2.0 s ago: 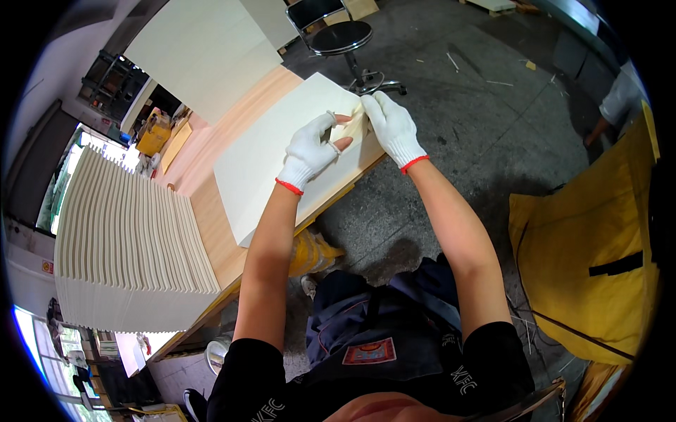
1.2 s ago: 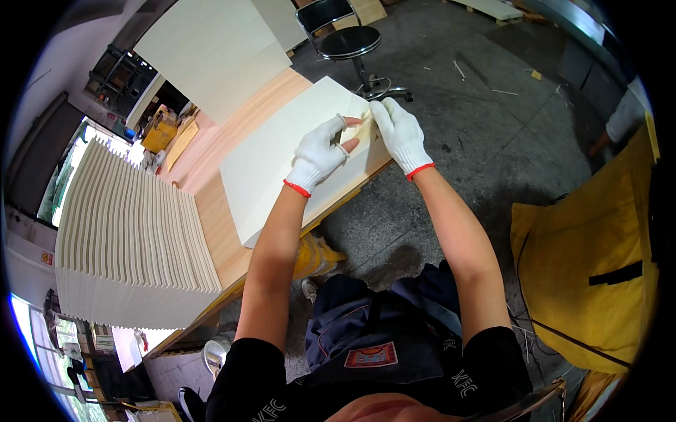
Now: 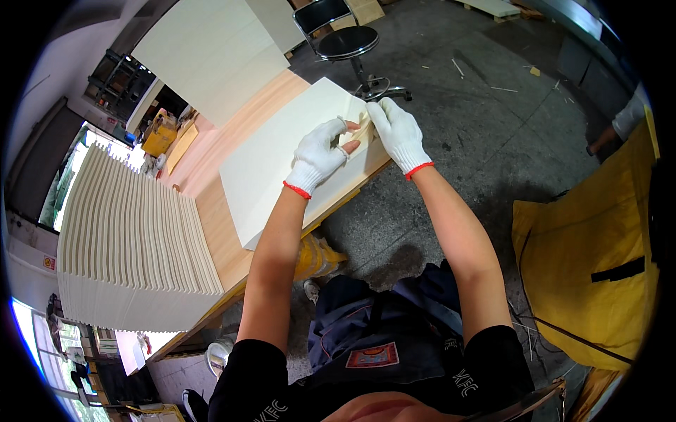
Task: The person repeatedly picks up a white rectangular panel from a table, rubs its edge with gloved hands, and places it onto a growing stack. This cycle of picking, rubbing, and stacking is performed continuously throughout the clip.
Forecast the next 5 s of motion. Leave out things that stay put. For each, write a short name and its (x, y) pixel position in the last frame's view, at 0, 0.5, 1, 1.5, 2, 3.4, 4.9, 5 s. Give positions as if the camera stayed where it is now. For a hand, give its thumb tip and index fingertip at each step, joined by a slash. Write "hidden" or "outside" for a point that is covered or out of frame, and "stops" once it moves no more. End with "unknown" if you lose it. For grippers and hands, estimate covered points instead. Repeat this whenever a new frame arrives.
white paper sheet bundle: (286, 151) (285, 150) (286, 149) (287, 149) (288, 150) (282, 151) (121, 182) (113, 173)
left hand: (357, 144)/(354, 129) (348, 138)/(352, 125) (346, 137)/(352, 125) (348, 138)/(353, 125) (356, 147)/(352, 128) (343, 141)/(348, 117) (133, 191)/(135, 188) (136, 184)/(135, 182)
right hand: (371, 105)/(377, 114) (370, 104)/(376, 116) (370, 104)/(377, 118) (370, 105)/(377, 116) (371, 105)/(377, 117) (367, 145)/(371, 130) (226, 245)/(222, 193) (220, 228)/(209, 182)

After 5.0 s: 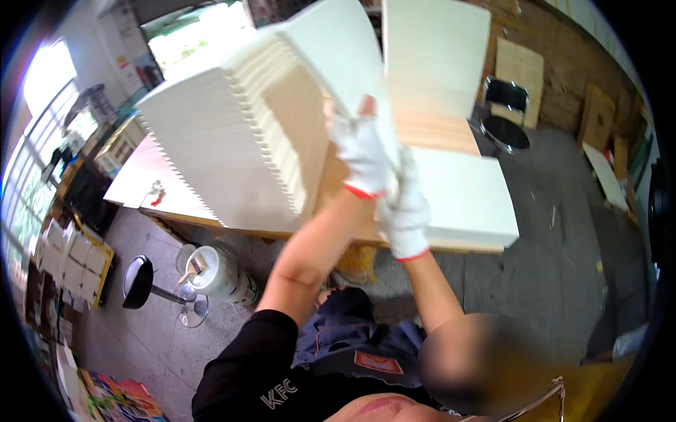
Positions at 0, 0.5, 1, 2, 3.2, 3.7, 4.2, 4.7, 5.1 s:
white paper sheet bundle: (346, 69) (452, 15) (223, 23) (199, 64) (203, 62) (242, 39) hidden hidden hidden
white paper sheet bundle: (454, 192) (454, 192) (454, 192) (454, 192) (454, 192) (454, 192) (454, 192) (441, 186) (439, 184)
left hand: (371, 102)/(359, 96) (289, 40)/outside (152, 57)/(152, 54) (158, 101)/(159, 93) (155, 106)/(153, 103) (193, 133)/(187, 113) (464, 214)/(473, 209) (483, 215)/(489, 210) (484, 221)/(490, 208)
right hand: (376, 191)/(402, 157) (524, 100)/(543, 80) (264, 14)/(285, 15) (238, 61)/(247, 55) (237, 70)/(242, 61) (426, 191)/(435, 167) (504, 219)/(514, 222) (516, 209)/(511, 212) (516, 210)/(510, 211)

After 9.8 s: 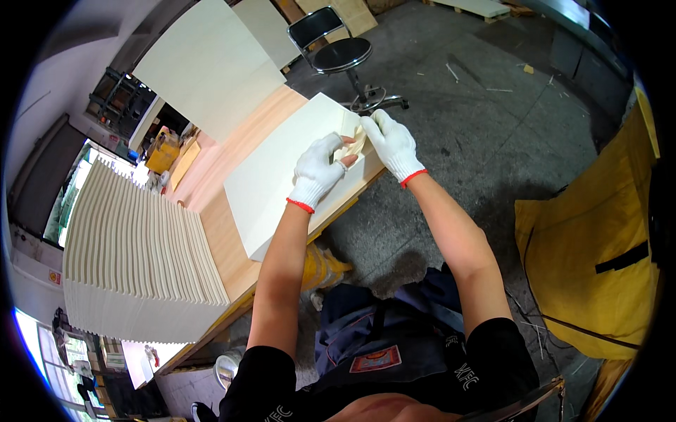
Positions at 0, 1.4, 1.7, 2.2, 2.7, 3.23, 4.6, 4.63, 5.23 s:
white paper sheet bundle: (288, 166) (289, 165) (292, 158) (144, 195) (127, 205) (155, 42) (59, 306) (59, 306) (57, 301)
left hand: (354, 157)/(349, 141) (349, 160)/(354, 136) (322, 172)/(322, 147) (158, 199)/(158, 194) (138, 208)/(145, 210) (131, 209)/(53, 186) (76, 311)/(75, 302) stops
right hand: (364, 120)/(372, 126) (368, 118)/(374, 125) (389, 111)/(395, 118) (249, 259)/(250, 214) (245, 261)/(240, 213) (235, 149)/(239, 97) (68, 269)/(71, 250) (68, 269)/(71, 251) (71, 266)/(72, 256)

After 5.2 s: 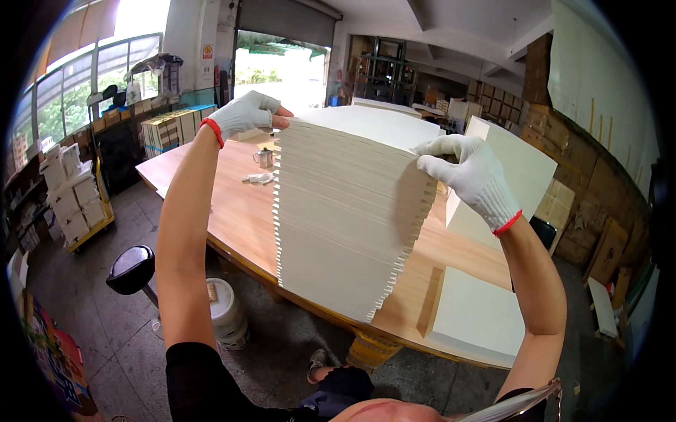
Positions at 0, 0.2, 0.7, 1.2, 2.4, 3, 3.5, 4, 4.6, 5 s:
white paper sheet bundle: (364, 124) (363, 125) (367, 125) (390, 130) hidden hidden hidden hidden hidden hidden
left hand: (286, 126)/(288, 119) (287, 126)/(288, 119) (286, 129)/(286, 122) (266, 117)/(273, 91) (503, 336)/(509, 337) (504, 343)/(513, 332) (503, 344)/(511, 336) (502, 346)/(509, 337) (503, 344)/(509, 337) (506, 341)/(512, 336)
right hand: (425, 164)/(421, 157) (425, 165)/(421, 158) (426, 167)/(420, 156) (432, 190)/(437, 156) (530, 335)/(521, 341) stops

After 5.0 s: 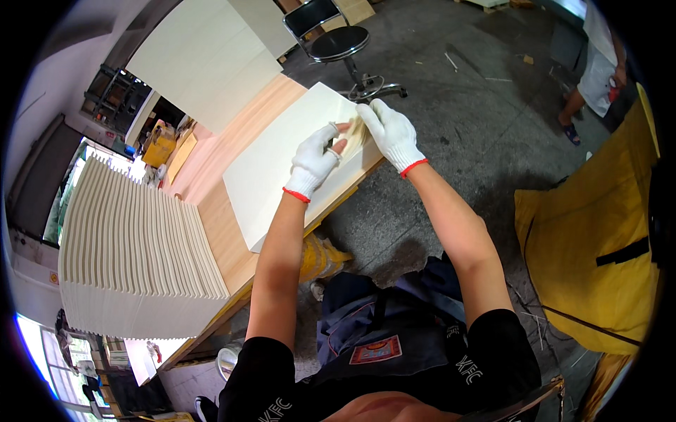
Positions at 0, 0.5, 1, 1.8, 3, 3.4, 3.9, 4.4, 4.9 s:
white paper sheet bundle: (285, 156) (285, 156) (285, 157) (287, 156) (286, 156) (284, 155) (287, 156) (289, 151) (135, 213)
left hand: (343, 144)/(346, 129) (353, 149)/(346, 135) (348, 145)/(347, 128) (356, 151)/(349, 136) (350, 150)/(349, 132) (339, 142)/(344, 126) (351, 149)/(347, 134) (317, 166)/(314, 146) (152, 201)/(147, 197)
right hand: (362, 109)/(370, 117) (363, 109)/(371, 117) (362, 108)/(371, 116) (362, 109)/(369, 118) (364, 110)/(371, 116) (362, 112)/(371, 119) (366, 113)/(372, 118) (392, 106)/(399, 108) (250, 260)/(245, 211)

